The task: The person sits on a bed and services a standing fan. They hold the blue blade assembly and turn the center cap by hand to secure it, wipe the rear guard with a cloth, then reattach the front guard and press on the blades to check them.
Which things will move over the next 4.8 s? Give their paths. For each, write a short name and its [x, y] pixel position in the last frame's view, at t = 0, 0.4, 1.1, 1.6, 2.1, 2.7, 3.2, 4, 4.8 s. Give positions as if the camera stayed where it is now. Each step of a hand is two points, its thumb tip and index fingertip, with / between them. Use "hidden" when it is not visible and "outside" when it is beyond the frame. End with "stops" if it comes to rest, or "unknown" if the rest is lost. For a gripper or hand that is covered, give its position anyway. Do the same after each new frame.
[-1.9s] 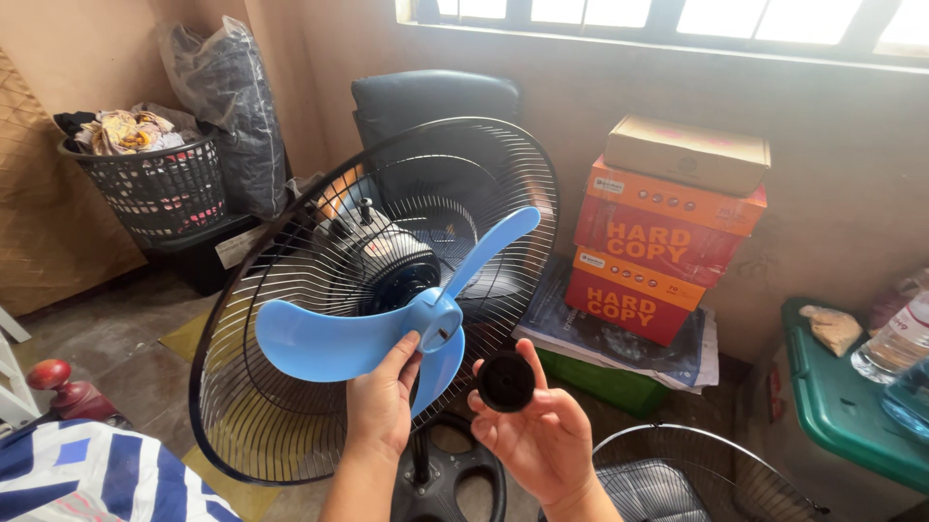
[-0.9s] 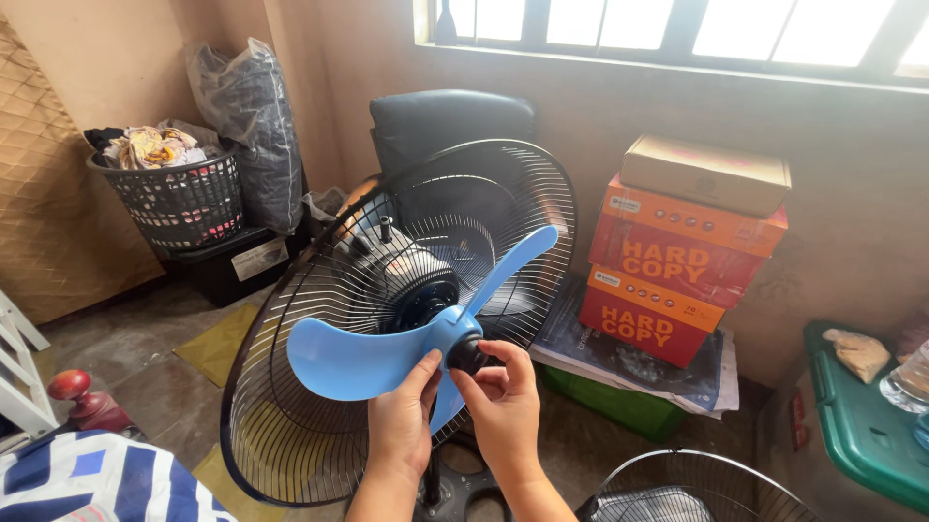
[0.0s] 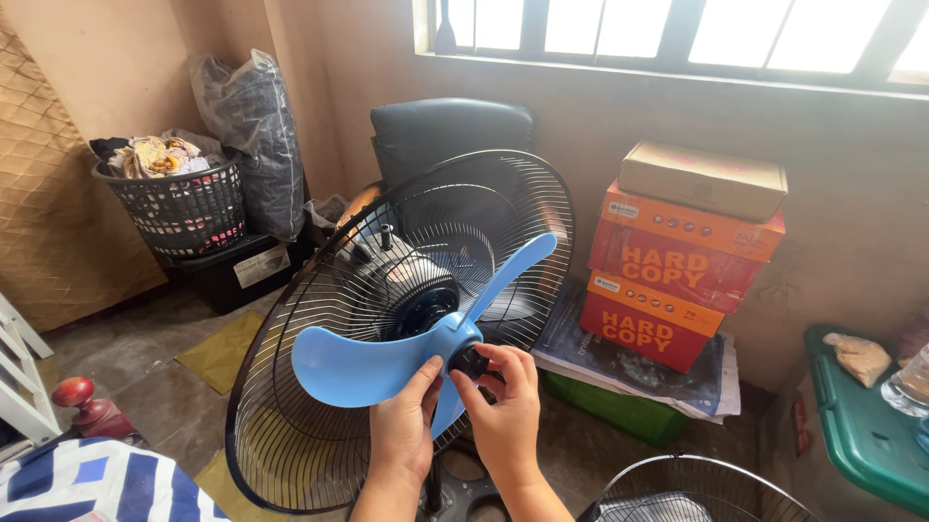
right hand: [453, 376]/[474, 348] [453, 382]/[469, 353] [455, 382]/[458, 362] [457, 378]/[471, 354] [456, 376]/[475, 348] stops

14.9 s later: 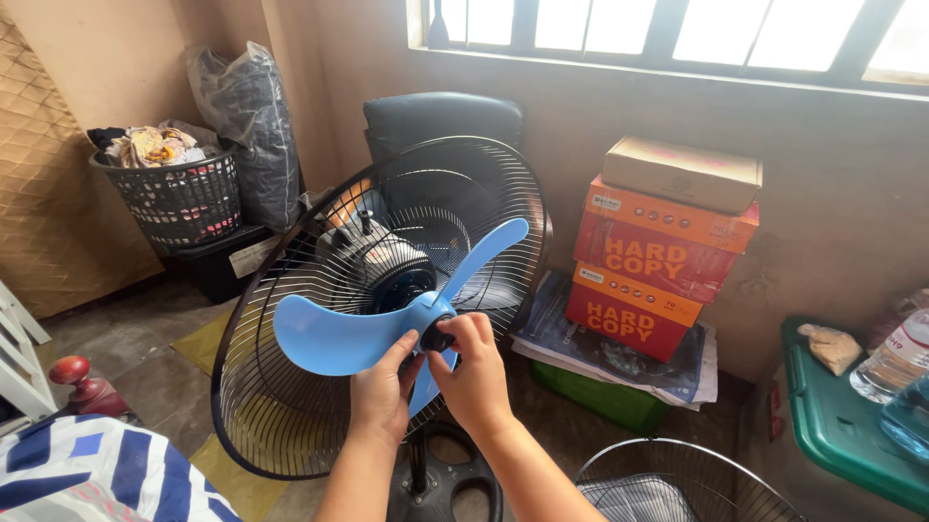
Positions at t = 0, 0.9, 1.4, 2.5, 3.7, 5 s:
left hand: [409, 334]/[403, 325] [410, 334]/[402, 323] [410, 334]/[401, 322] [410, 333]/[403, 323] outside outside/[638, 513]
right hand: [431, 355]/[442, 326] [426, 341]/[458, 329] [425, 352]/[451, 332] [426, 351]/[438, 333] outside outside

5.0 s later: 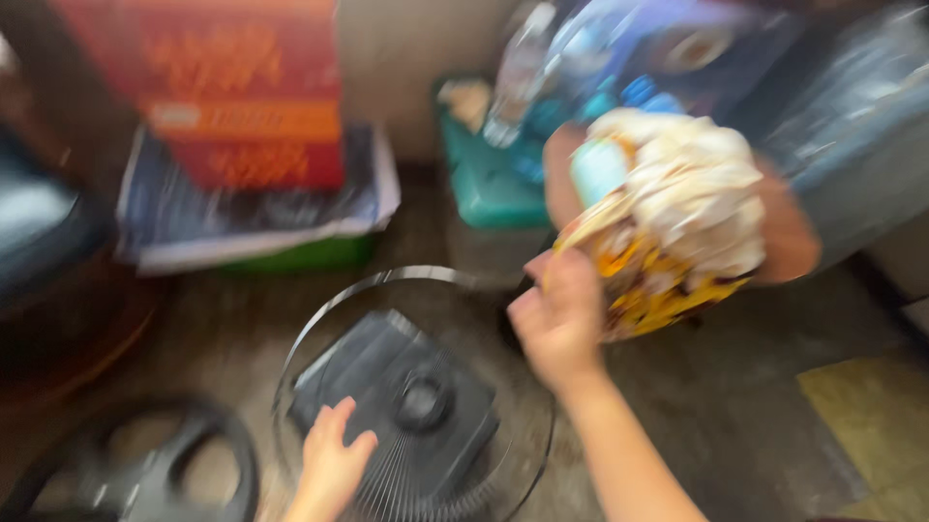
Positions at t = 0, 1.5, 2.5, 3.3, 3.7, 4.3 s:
black wire front fan guard: [418, 402] [398, 403] [72, 399] hidden hidden hidden
left hand: [382, 428]/[353, 384] [370, 395]/[355, 375] outside unknown
right hand: [524, 308]/[555, 266] [402, 428]/[387, 403] [485, 77]/[446, 104] unknown

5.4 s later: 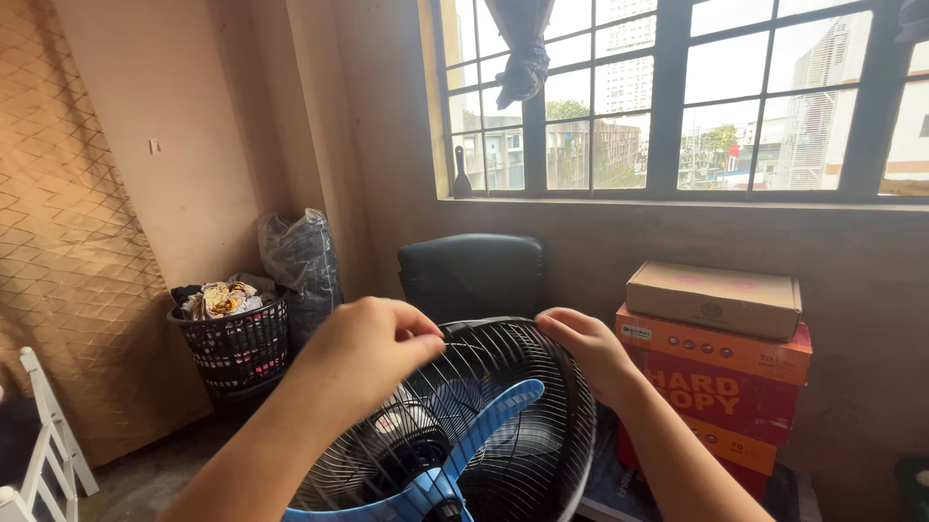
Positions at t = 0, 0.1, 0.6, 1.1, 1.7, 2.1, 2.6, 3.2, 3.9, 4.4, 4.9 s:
black wire front fan guard: [443, 442] [452, 453] [490, 473] [438, 451] [439, 432] [432, 447] [410, 496] [396, 511] [390, 514] [389, 480] [390, 483]
left hand: [439, 346]/[431, 346] [454, 359]/[442, 354] [441, 348]/[442, 347] [360, 380]/[364, 331] [363, 352]/[364, 345] [370, 370]/[370, 362] [350, 379]/[353, 367] outside outside unknown
right hand: [547, 319]/[532, 324] [565, 337]/[551, 342] [580, 381]/[569, 386] [553, 336]/[541, 344] [522, 319]/[515, 320] [518, 337]/[513, 333] [455, 351]/[446, 335] [434, 347]/[435, 340] [427, 349]/[427, 341] [564, 391]/[554, 386] [567, 393]/[549, 384]

